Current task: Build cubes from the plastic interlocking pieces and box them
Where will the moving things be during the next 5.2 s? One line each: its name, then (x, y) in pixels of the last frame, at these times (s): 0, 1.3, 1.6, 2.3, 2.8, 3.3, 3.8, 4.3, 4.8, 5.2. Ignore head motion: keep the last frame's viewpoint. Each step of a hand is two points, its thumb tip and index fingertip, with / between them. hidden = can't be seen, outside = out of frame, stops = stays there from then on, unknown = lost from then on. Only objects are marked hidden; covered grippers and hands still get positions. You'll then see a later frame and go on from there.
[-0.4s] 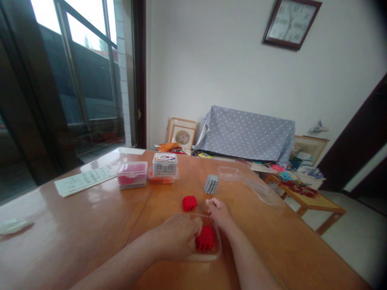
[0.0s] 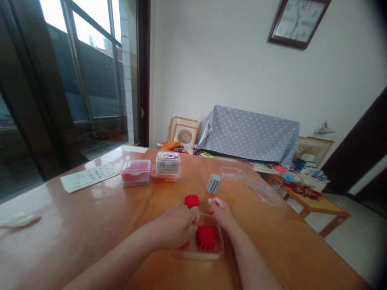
red interlocking piece: (192, 199) (192, 199) (191, 200) (193, 198) (179, 231) stops
left hand: (192, 227)/(194, 228) (177, 216)/(175, 217) (174, 217)/(174, 217) (178, 218)/(175, 218) (180, 216)/(175, 219) (180, 217)/(176, 219) (179, 217)/(176, 218) (174, 217)/(175, 217) stops
right hand: (210, 199)/(211, 208) (200, 201)/(199, 190) (195, 210)/(191, 194) (195, 209)/(195, 198) (183, 246)/(185, 233) (183, 246)/(180, 233) (190, 224)/(188, 218) (195, 209)/(196, 193) unknown

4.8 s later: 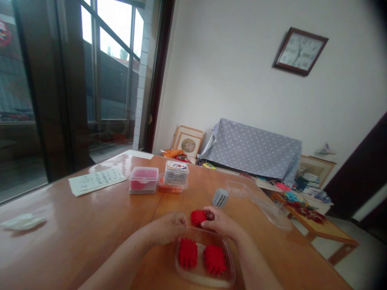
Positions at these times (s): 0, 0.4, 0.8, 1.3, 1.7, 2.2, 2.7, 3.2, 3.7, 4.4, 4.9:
red interlocking piece: (201, 216) (206, 214) (193, 248) (190, 247) (185, 244) stops
red interlocking piece: hidden (198, 217) (198, 217) (198, 217) (198, 217) (198, 217) (198, 217) (197, 217) (206, 212) (211, 249) (210, 249)
left hand: (185, 232)/(187, 231) (187, 233)/(188, 232) (193, 233)/(187, 234) (193, 232)/(188, 233) (192, 233)/(188, 235) (184, 230)/(185, 230) (181, 228)/(183, 230) stops

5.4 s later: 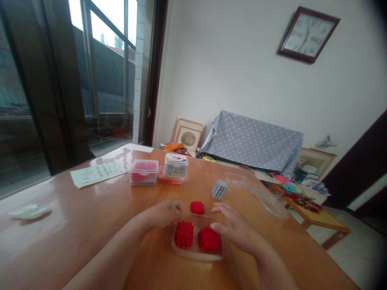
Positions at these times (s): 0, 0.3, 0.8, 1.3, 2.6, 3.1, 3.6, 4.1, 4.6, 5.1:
red interlocking piece: (197, 207) (197, 207) (196, 206) (202, 199) (203, 193) (189, 224) (186, 225) (184, 229) stops
right hand: (213, 227)/(211, 213) (206, 208)/(205, 198) (201, 214)/(199, 206) (207, 204)/(205, 202) (205, 190)/(206, 191) (196, 212)/(197, 217) (195, 218)/(193, 221) (195, 222)/(191, 225) (187, 243)/(188, 229) (205, 209)/(203, 203)

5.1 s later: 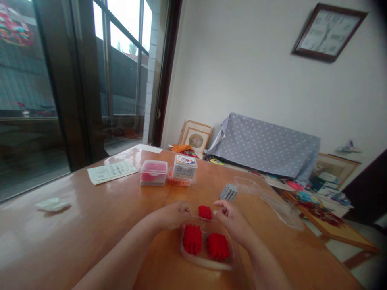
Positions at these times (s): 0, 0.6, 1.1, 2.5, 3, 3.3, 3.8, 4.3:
red interlocking piece: (205, 211) (205, 211) (208, 207) (216, 242) stops
red interlocking piece: hidden hidden (205, 212) (205, 212) (206, 211) (206, 212) (211, 208) (203, 223)
left hand: (195, 220)/(191, 222) (188, 218)/(190, 220) (188, 218)/(189, 220) (189, 217)/(189, 220) (187, 218)/(189, 221) (188, 218)/(189, 220) (189, 218)/(190, 220) (193, 219)/(190, 221)
right hand: (215, 214)/(213, 207) (210, 221)/(207, 208) (212, 215)/(211, 209) (216, 212)/(215, 203) (209, 220)/(210, 211) (209, 219)/(212, 214) (213, 215)/(215, 209) (210, 233)/(208, 219)

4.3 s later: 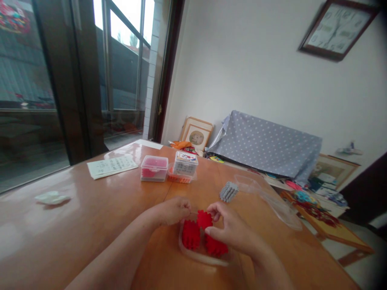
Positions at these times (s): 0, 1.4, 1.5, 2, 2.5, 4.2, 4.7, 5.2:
clear plastic container: (204, 243) (205, 241) (205, 241) (205, 240) (205, 237) (207, 222) stops
clear plastic lid: (287, 215) (287, 215) (287, 215) (287, 215) (287, 215) (290, 213) (293, 214) (289, 230)
red interlocking piece: (204, 220) (192, 230) (193, 230) (194, 231) (195, 227) hidden hidden hidden
left hand: (194, 215)/(191, 217) (190, 227)/(192, 221) (190, 229)/(192, 223) (191, 230)/(192, 224) (192, 225)/(194, 214) unknown
right hand: (211, 229)/(209, 216) (224, 241)/(223, 217) (223, 241)/(222, 215) (222, 242)/(219, 219) (223, 238)/(220, 212) (272, 211)/(275, 207) (275, 214)/(276, 214) (273, 233)/(273, 233)

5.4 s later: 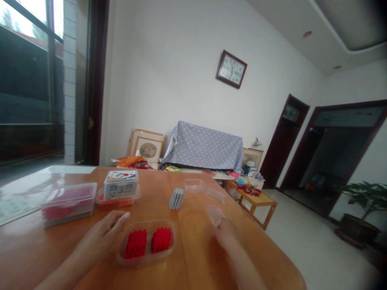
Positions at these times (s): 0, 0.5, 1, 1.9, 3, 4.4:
clear plastic lid: (218, 220) (185, 208) (143, 217) (132, 242) (135, 245) (140, 244)
left hand: (129, 216)/(127, 221) (126, 217)/(126, 223) (119, 214)/(121, 223) (121, 239)/(108, 249) (129, 229)/(138, 216) (130, 236)/(136, 221)
right hand: (216, 229)/(216, 230) (196, 233)/(197, 233) (167, 245)/(162, 246) (169, 254)/(160, 256) (171, 225)/(168, 218) (171, 228)/(173, 218)

